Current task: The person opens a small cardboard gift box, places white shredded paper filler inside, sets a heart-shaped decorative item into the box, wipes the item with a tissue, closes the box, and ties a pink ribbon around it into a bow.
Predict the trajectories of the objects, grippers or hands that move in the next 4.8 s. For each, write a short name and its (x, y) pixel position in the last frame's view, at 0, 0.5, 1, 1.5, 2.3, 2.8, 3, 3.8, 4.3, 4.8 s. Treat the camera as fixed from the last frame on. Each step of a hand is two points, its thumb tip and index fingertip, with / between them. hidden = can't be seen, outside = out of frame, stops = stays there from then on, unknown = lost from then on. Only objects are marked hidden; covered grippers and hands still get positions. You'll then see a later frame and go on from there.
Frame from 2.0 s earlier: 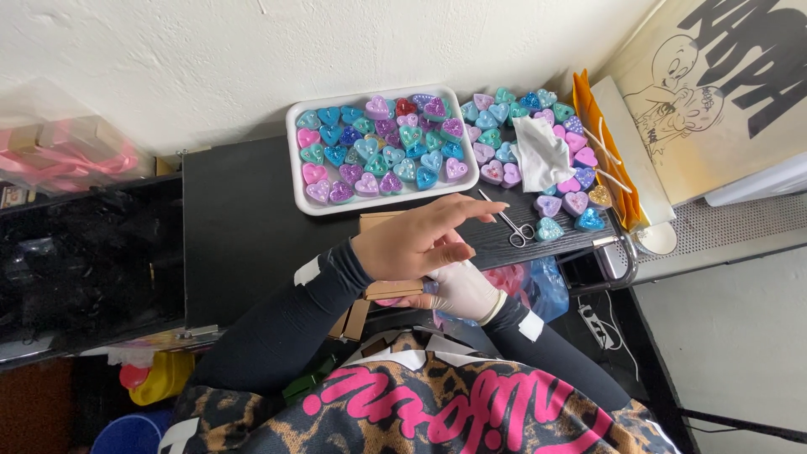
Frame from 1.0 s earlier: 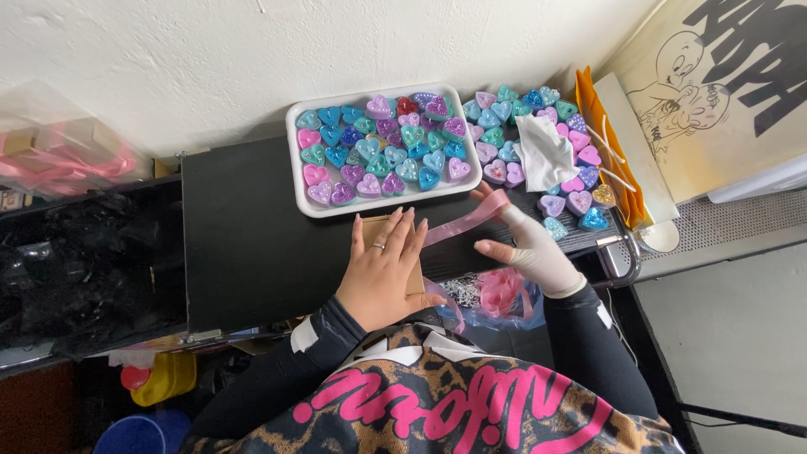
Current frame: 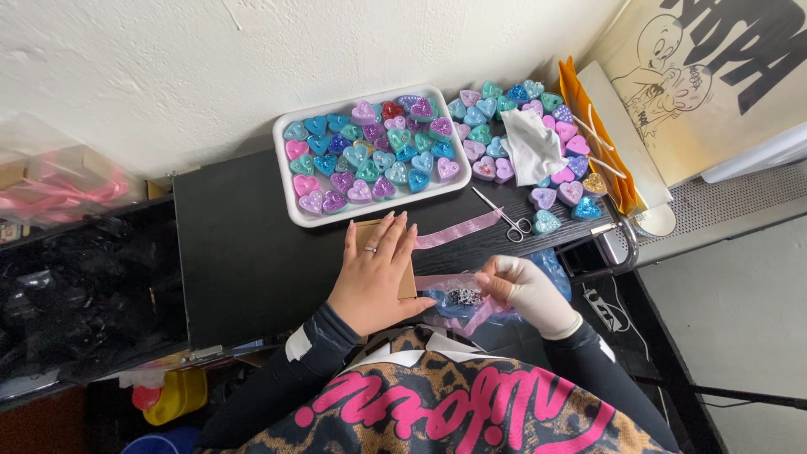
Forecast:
small brown cardboard box: (385, 259) (385, 259) (387, 256) (390, 259) (391, 260) (411, 250) (410, 249) (407, 252) (411, 265) (416, 264)
pink ribbon: (446, 280) (460, 255) (431, 244) (411, 277) (396, 270) (411, 245) (411, 251) (408, 257) (406, 270) (411, 272)
left hand: (431, 303)/(411, 226) (433, 301)/(410, 227) (435, 289)/(415, 228) (406, 268)/(410, 224) (388, 257)/(387, 214) (386, 261)/(373, 264) (383, 261)/(367, 265) (379, 267)/(368, 271) (373, 260)/(361, 268) (373, 258)/(373, 266)
right hand: (480, 277)/(486, 290) (515, 226)/(521, 243) (450, 232)/(447, 237) (402, 237)/(414, 227) (435, 268)/(430, 244) (450, 232)/(443, 220) (445, 256)/(452, 243) (422, 267)/(439, 266) (440, 279)/(456, 284) (445, 286)/(453, 291)

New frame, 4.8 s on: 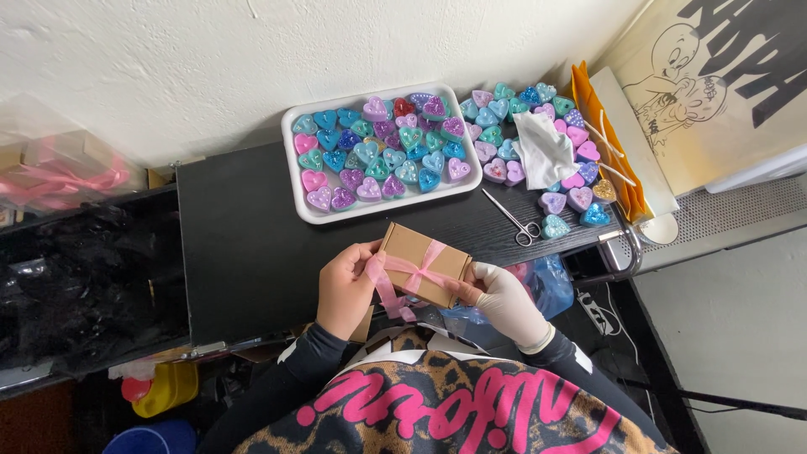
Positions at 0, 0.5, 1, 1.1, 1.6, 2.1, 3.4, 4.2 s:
small brown cardboard box: (422, 265) (456, 269) (456, 278) (451, 283) (417, 282) (412, 273) (369, 263) (368, 259)
pink ribbon: (417, 272) (456, 275) (457, 286) (455, 289) (422, 291) (412, 272) (384, 270) (385, 264)
left hand: (380, 257)/(379, 266) (377, 264)/(377, 268) (381, 310)/(384, 303) (365, 312)/(391, 304) (382, 291)/(392, 291) (360, 270)/(385, 267) (330, 271)/(348, 269) (327, 255)/(347, 262)
right hand: (451, 287)/(458, 293) (503, 274)/(519, 286) (502, 280)/(524, 292) (499, 283)/(522, 293) (472, 292)/(489, 295) (440, 297)/(404, 274) (478, 275)/(500, 274) (470, 298)/(486, 288)

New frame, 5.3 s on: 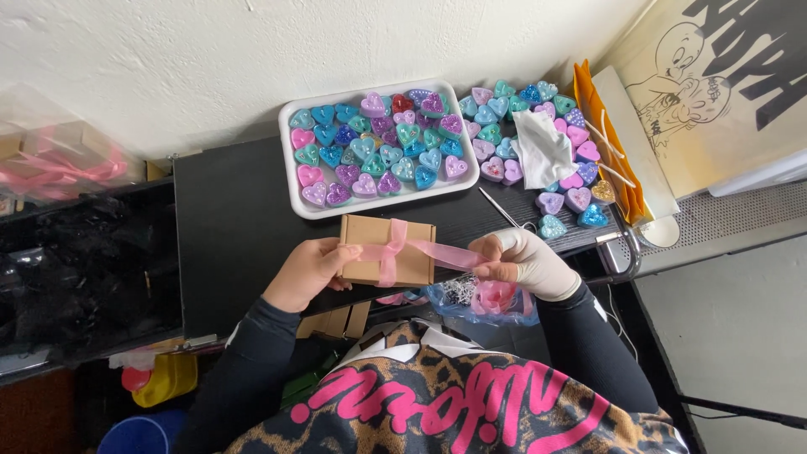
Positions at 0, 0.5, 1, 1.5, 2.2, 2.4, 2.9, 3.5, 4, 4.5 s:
small brown cardboard box: (387, 251) (404, 254) (408, 251) (409, 252) (408, 252) (409, 251) (403, 250) (412, 259) (415, 261) (418, 262)
pink ribbon: (401, 248) (403, 245) (427, 245) (427, 249) (418, 251) (406, 252) (389, 243) (402, 255) (413, 261) (418, 256)
left hand: (351, 248)/(360, 258) (379, 252)/(350, 224) (436, 280)/(429, 253) (438, 283)/(430, 263) (405, 257)/(416, 241) (386, 241)/(396, 227) (347, 199)/(363, 198) (320, 215)/(284, 197) (392, 250)/(378, 238) (431, 273)/(417, 236)
right hand: (479, 276)/(499, 275) (440, 263)/(457, 266) (446, 279)/(473, 271) (450, 284)/(478, 271) (491, 263)/(509, 262) (475, 260)/(492, 268) (437, 280)/(440, 264) (463, 277)/(460, 274) (470, 278)/(456, 279) (472, 279)/(459, 279)

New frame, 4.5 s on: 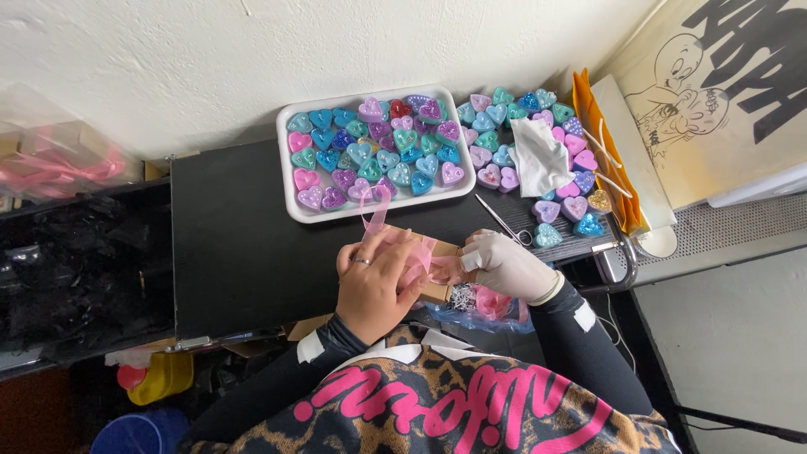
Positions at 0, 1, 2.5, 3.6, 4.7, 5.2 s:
pink ribbon: (414, 259) (427, 249) (425, 243) (419, 245) (437, 265) (430, 256)
left hand: (426, 276)/(413, 239) (430, 259)/(419, 254) (422, 245)/(428, 216) (414, 241)/(415, 211) (431, 251)/(470, 223) (428, 300)/(438, 280)
right hand: (467, 283)/(454, 282) (445, 231)/(450, 224) (422, 273)/(428, 252) (431, 328)/(441, 302) (429, 272)/(449, 236) (431, 267)/(436, 223)

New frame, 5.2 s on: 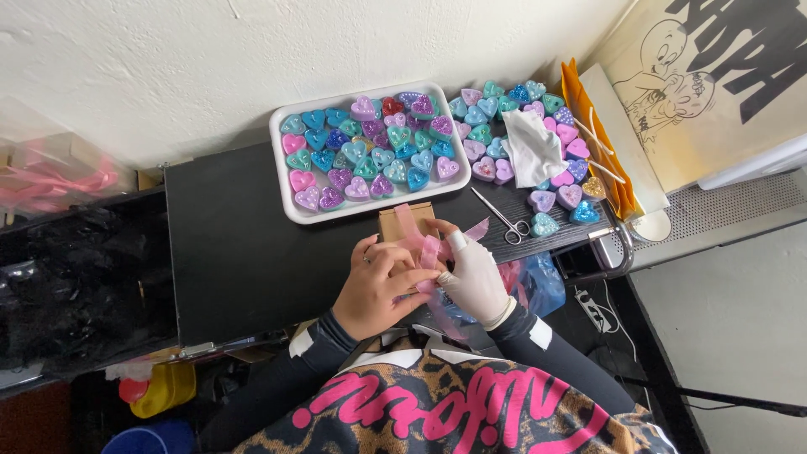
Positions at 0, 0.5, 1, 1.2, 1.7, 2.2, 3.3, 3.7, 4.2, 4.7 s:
small brown cardboard box: (414, 247) (423, 250) (426, 255) (427, 254) (431, 252) (432, 254) (440, 256) (442, 248) (438, 248) (436, 249)
left hand: (426, 298)/(435, 277) (390, 292)/(383, 289) (382, 299)/(379, 295) (391, 275)/(380, 236) (400, 288)/(392, 231) (415, 292)/(391, 210) (415, 292)/(400, 281) (408, 265)/(391, 269) (407, 272)/(392, 281) (398, 269)/(393, 272)
right hand: (428, 264)/(431, 220) (448, 265)/(443, 227) (442, 257)/(446, 225) (440, 253)/(447, 225) (448, 248)/(453, 236) (451, 299)/(447, 244) (453, 267)/(483, 255) (451, 252)/(482, 257) (447, 255)/(461, 259) (448, 255)/(461, 257)

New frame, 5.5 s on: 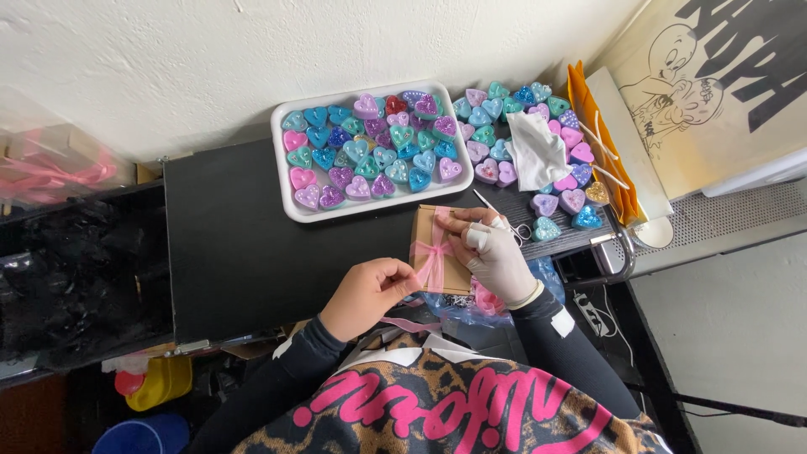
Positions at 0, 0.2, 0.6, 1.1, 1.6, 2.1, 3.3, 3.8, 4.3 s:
left hand: (416, 283)/(415, 282) (420, 277)/(419, 275) (421, 261)/(445, 245) (437, 269)/(458, 263) (437, 261)/(450, 256) (447, 263)/(444, 244) (442, 267)/(451, 269) (436, 263)/(448, 265) (442, 260)/(444, 224)
right hand: (451, 240)/(451, 239) (451, 241)/(460, 246) (453, 248)/(461, 247) (451, 242)/(469, 249) (459, 249)/(481, 252) (447, 226)/(439, 229) (455, 265)/(465, 261) (452, 266)/(467, 262) (440, 266)/(451, 253)

